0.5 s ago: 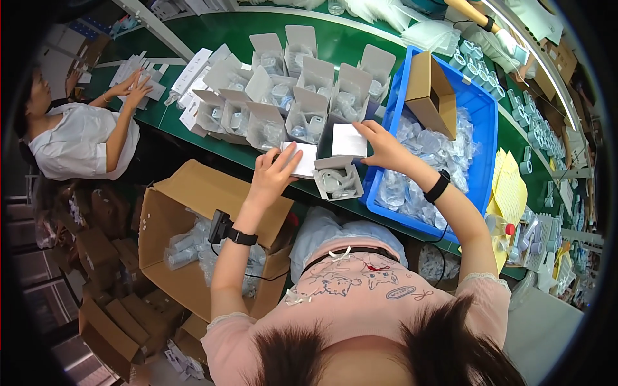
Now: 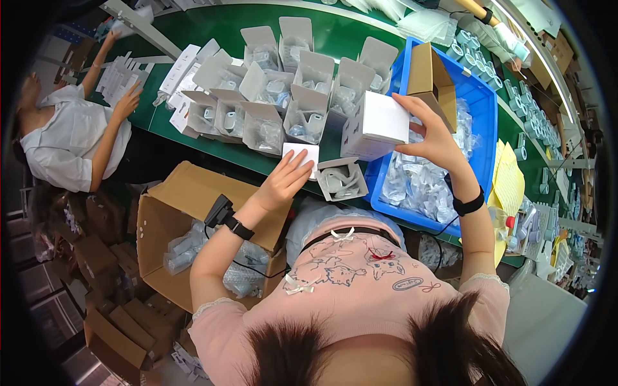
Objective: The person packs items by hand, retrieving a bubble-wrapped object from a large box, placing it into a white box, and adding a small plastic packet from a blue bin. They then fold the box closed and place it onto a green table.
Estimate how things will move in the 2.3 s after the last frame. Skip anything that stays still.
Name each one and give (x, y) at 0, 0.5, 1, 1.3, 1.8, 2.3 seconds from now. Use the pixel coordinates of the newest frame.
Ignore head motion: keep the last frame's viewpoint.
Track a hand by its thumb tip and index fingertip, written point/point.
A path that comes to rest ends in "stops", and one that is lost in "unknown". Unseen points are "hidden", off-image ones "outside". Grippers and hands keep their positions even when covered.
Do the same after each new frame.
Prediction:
closed white product box: (375, 125) (378, 125) (424, 107) (455, 92) outside (328, 30)
closed white product box: (300, 162) (300, 162) (305, 162) (306, 172) (300, 189) (302, 163)
left hand: (303, 179)/(309, 171) (305, 182)/(308, 171) (303, 180)/(311, 164) (303, 189)/(305, 168) (296, 213)/(291, 187) (307, 180)/(307, 161)
right hand: (399, 150)/(391, 96) (401, 146)/(398, 92) (452, 140)/(454, 72) (495, 123)/(493, 53) outside (332, 34)/(338, 12)

